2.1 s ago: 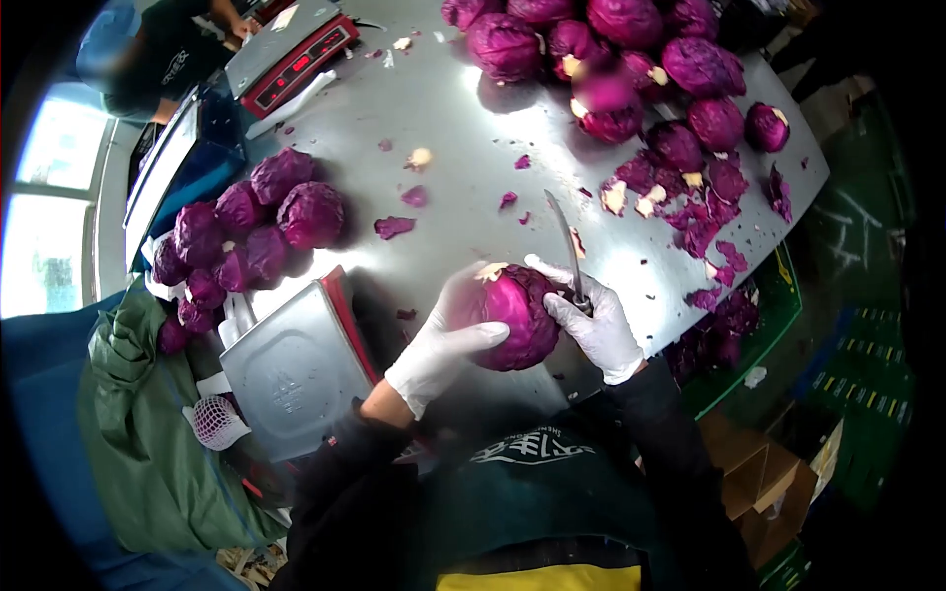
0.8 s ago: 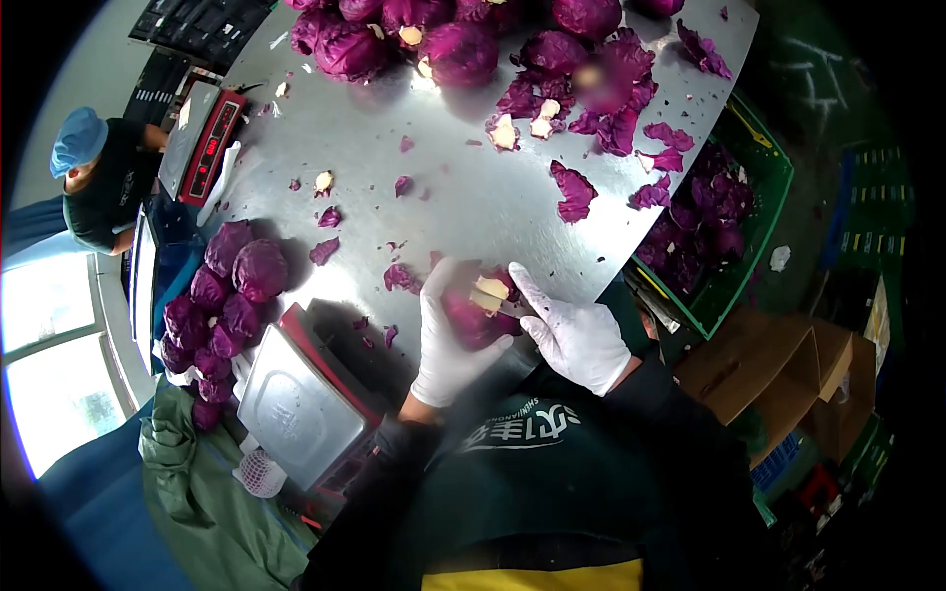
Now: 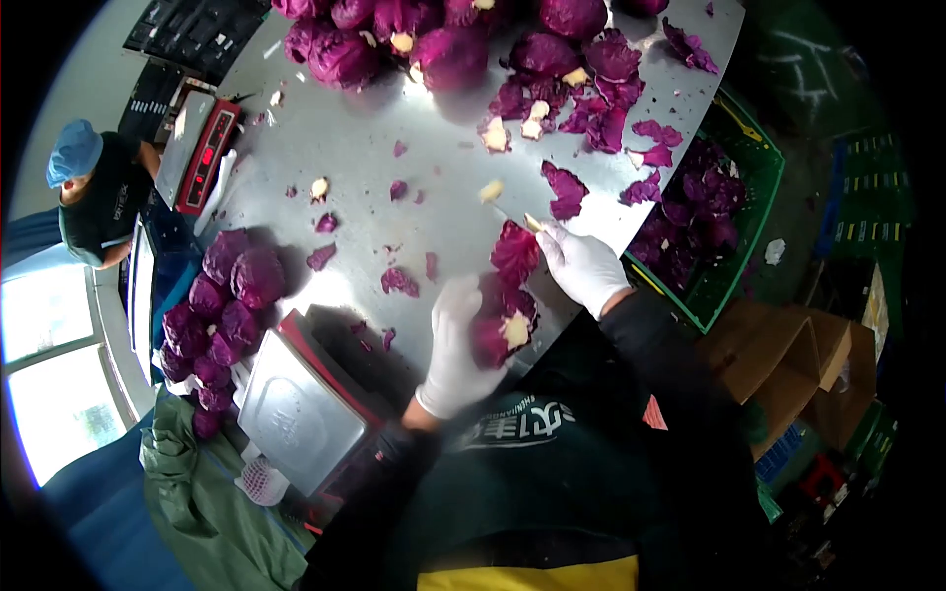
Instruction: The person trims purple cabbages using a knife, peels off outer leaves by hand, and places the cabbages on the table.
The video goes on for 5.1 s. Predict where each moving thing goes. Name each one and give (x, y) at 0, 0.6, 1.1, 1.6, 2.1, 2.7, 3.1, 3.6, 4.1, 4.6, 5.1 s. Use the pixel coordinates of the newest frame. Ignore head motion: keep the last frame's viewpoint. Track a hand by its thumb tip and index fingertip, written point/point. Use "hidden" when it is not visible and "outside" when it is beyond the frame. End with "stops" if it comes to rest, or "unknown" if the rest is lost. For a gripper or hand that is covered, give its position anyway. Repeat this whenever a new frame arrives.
curved knife with wooden handle: (525, 228) (478, 322) (474, 308) (470, 296) (478, 283) (495, 274) (454, 290) (523, 216) (496, 282) (528, 192) (467, 258)
small purple cabbage: (492, 321) (459, 314) (459, 312) (456, 309) (449, 316) (464, 328) (462, 327) (450, 330) (426, 327) (409, 332) (168, 276)
purple cabbage leaf with pale base: (514, 251) (525, 337) (525, 337) (525, 337) (525, 337) (525, 337) (525, 337) (525, 337) (513, 327) (493, 204) (517, 199)
left hand: (511, 344)/(473, 285) (494, 350)/(425, 286) (490, 346)/(426, 289) (489, 344)/(428, 278) (467, 356)/(394, 286) (487, 363)/(435, 285) (474, 359)/(432, 274) (453, 376)/(418, 292) (434, 359)/(395, 295) (340, 347)/(415, 299) (180, 273)/(147, 265)
right hand: (537, 236)/(535, 227) (500, 336)/(503, 273) (521, 270)/(535, 219) (488, 310)/(480, 277) (460, 322)/(461, 269) (474, 296)/(476, 289) (486, 292)/(476, 280) (523, 249)/(522, 239) (486, 296)/(479, 272) (514, 219)/(512, 190) (490, 273)/(490, 258)

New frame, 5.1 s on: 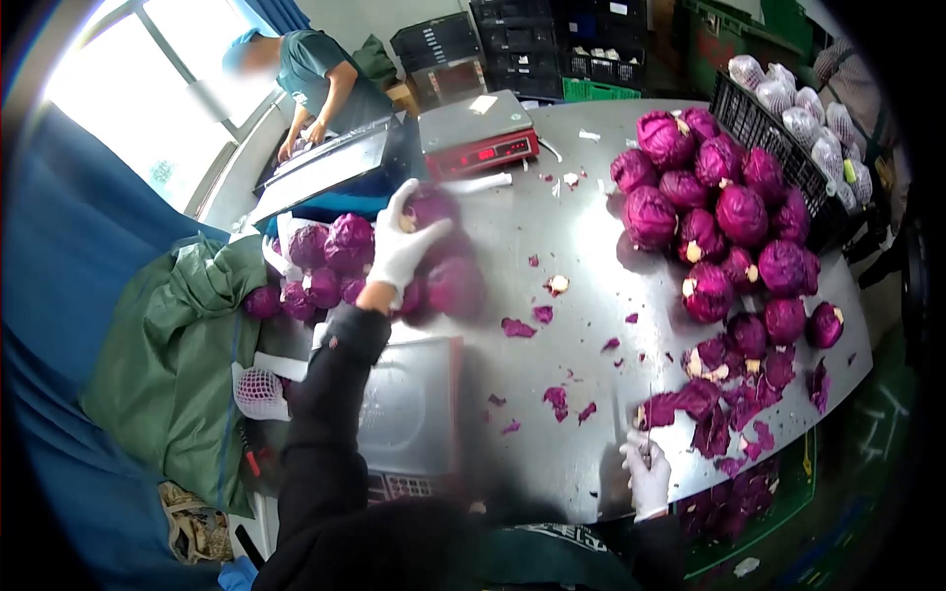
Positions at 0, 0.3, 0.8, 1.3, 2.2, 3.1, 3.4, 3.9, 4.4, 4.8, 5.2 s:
curved knife with wooden handle: (619, 428) (614, 426) (652, 387) (743, 443) (683, 460) (628, 486) (630, 473) (647, 453) (634, 459) (644, 455) (654, 452)
small purple cabbage: (427, 216) (417, 189) (416, 204) stops
round purple cabbage: (650, 217) (650, 217) (650, 217) (639, 218) (618, 457) (616, 479) (589, 478) (612, 458) (617, 450) (595, 448) (618, 454)
purple cabbage leaf with pale base: (659, 411) (659, 411) (659, 411) (727, 418) hidden hidden hidden hidden hidden hidden hidden
crinkled purple cabbage leaf: hidden hidden hidden hidden hidden hidden hidden hidden hidden (639, 439) (640, 495)
left hand: (446, 230)/(420, 186) (434, 203)/(426, 171) (542, 198)/(539, 150) (655, 222)/(636, 196) (608, 431)/(633, 448) (617, 508)/(636, 449) (585, 512)/(598, 451) (613, 492)/(614, 421) (624, 484)/(628, 418) (591, 485)/(597, 411) (613, 486)/(630, 420)
right hand: (627, 450)/(630, 440) (616, 451)/(620, 439) (631, 406)/(646, 377) (714, 450)/(726, 432) (664, 469)/(655, 454) (630, 508)/(634, 507) (628, 487)/(622, 480) (644, 487)/(657, 461) (638, 476)/(658, 455) (687, 446)/(681, 436) (645, 477)/(660, 456)

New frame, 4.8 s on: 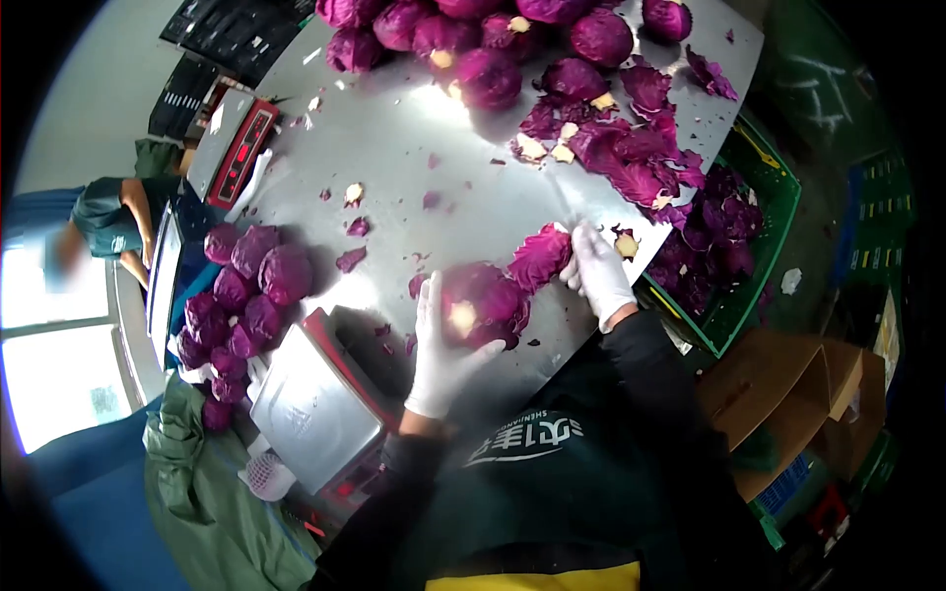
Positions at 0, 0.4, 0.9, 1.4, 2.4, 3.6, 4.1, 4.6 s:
curved knife with wooden handle: (520, 280) (523, 270) (528, 269) (499, 239) (545, 229) (448, 326) (446, 328) (442, 351)
round purple cabbage: (479, 306) (496, 297) (498, 301) (503, 294) (520, 306) (442, 332) (443, 349) (454, 357)
crinkled purple cabbage leaf: (540, 257) (520, 156) stops
left hand: (503, 344)/(439, 276) (522, 331)/(469, 260) (521, 341)/(480, 262) (522, 328)/(479, 252) (533, 344)/(516, 264) (468, 362)/(410, 293) (475, 388)/(405, 307) (482, 400)/(427, 321)
right hand: (580, 231)/(573, 224) (530, 305)/(540, 267) (516, 304)/(517, 258) (510, 278)/(526, 253) (560, 254)/(574, 249) (481, 325)/(488, 306) (458, 352)/(457, 311) (476, 346)/(483, 329)

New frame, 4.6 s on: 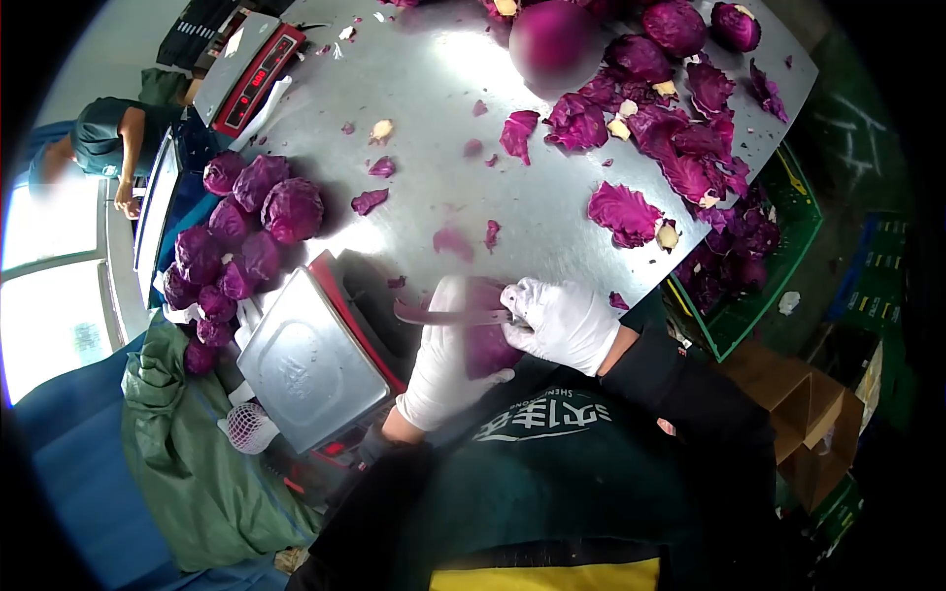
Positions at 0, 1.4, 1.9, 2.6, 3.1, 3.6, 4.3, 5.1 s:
curved knife with wooden handle: (473, 318) (585, 227) (593, 229) (529, 221) (425, 235) (545, 209) (695, 187) (738, 162)
round purple cabbage: (485, 325) (524, 280) (504, 297) (294, 218) (235, 117) (240, 122) (246, 129) (246, 129)
large purple cabbage: hidden outside outside outside outside outside outside (564, 81)
broad purple cabbage leaf: (625, 213) (625, 213) (625, 213) (625, 213) (625, 213) (668, 216) hidden hidden
left hand: (506, 375)/(466, 283) (452, 259)/(501, 246) (441, 284)/(486, 253) (261, 224)/(266, 189) (254, 113)/(222, 99) (324, 23)/(289, 11) outside (632, 131)/(578, 40)
right hand: (511, 317)/(520, 299) (575, 263)/(551, 239) (564, 284)/(555, 260) (514, 262)/(507, 250) (433, 281)/(418, 252) (599, 230)/(614, 176) (674, 216)/(703, 177) (707, 176)/(686, 153)

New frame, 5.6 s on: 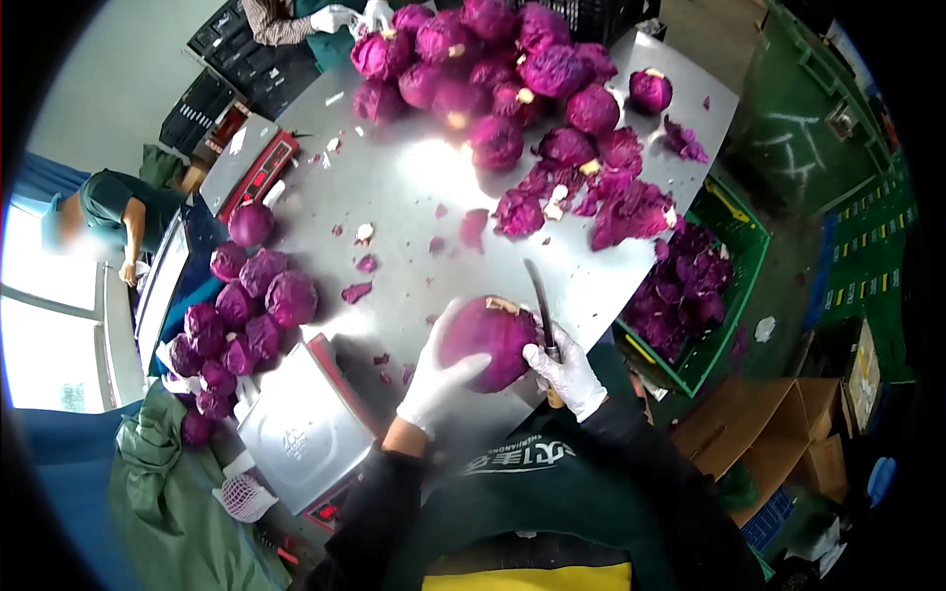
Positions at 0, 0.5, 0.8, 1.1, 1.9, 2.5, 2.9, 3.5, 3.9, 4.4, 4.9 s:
curved knife with wooden handle: (545, 322) (512, 370) (514, 361) (503, 347) (490, 333) (508, 336) (519, 337) (519, 356) (511, 333) (518, 321) (531, 340)
large purple cabbage: (488, 344) (476, 376) (479, 372) (464, 380) (471, 340) (470, 351) (474, 354) (486, 353) (486, 353) (475, 354) (487, 347)
left hand: (487, 363)/(459, 300) (482, 400)/(443, 339) (485, 397)/(449, 336) (476, 414)/(436, 345) (496, 363)/(449, 304) (491, 374)/(440, 319) (492, 378)/(443, 321) (496, 364)/(460, 311) (494, 372)/(464, 311) (493, 384)/(448, 319) (505, 372)/(458, 309)
right hand: (523, 350)/(523, 321) (525, 390)/(530, 386) (525, 378)/(528, 372) (506, 369)/(496, 350) (515, 348)/(505, 312) (531, 316)/(534, 284) (518, 342)/(525, 314) (538, 374)/(545, 374) (530, 354)/(532, 350) (520, 352)/(516, 330) (547, 354)/(548, 338)

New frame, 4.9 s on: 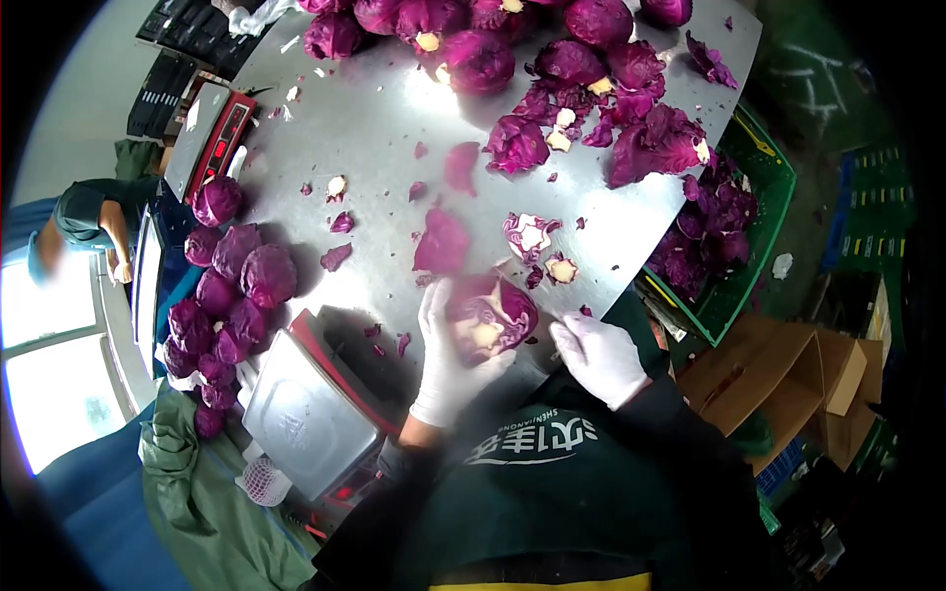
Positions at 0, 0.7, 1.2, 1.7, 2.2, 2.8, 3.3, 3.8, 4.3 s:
curved knife with wooden handle: (540, 307) (517, 296) (534, 237) (523, 290) (510, 347) (542, 258) (497, 278) (507, 268) (517, 257)
large purple cabbage: (488, 318) (490, 313) (482, 327) (480, 334) (484, 343) (487, 348) (500, 358) (465, 339) (506, 349)
left hand: (510, 350)/(446, 280) (518, 344)/(446, 272) (512, 361)/(437, 303) (502, 366)/(437, 306) (512, 365)/(446, 313) (509, 376)/(445, 324) (509, 381)/(483, 321) (495, 358)/(423, 324) (522, 384)/(483, 315)
right hand: (559, 326)/(560, 304) (533, 310)/(530, 274) (526, 279)/(541, 258) (537, 313)/(529, 296) (528, 366)/(533, 308) (552, 289)/(558, 260) (507, 300)/(525, 279) (532, 283)/(542, 267) (525, 294)/(522, 278)

